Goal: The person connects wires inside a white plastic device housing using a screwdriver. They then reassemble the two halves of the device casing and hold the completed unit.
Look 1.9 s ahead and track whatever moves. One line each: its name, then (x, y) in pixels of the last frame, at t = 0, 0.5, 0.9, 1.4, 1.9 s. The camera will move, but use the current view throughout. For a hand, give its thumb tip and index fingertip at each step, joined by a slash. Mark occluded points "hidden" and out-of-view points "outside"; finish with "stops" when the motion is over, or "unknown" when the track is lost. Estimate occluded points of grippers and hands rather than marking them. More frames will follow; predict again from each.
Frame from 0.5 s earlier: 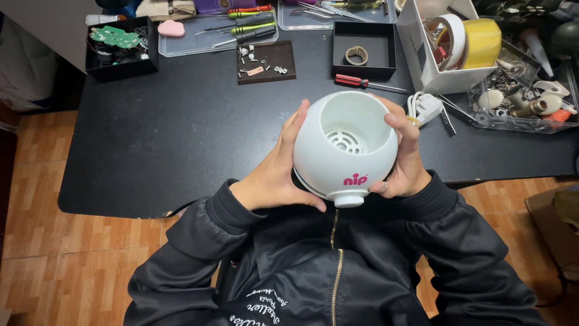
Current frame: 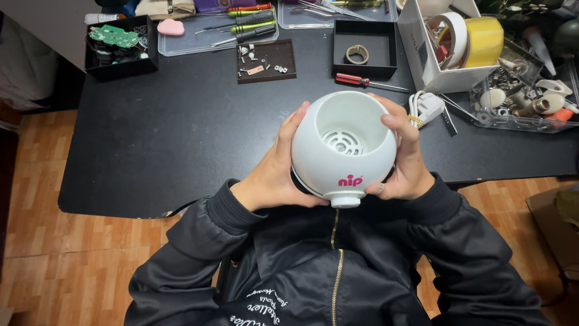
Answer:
left hand: (331, 207)/(305, 107) (329, 199)/(303, 106) (330, 201)/(303, 106) (329, 206)/(303, 110) (325, 193)/(304, 113)

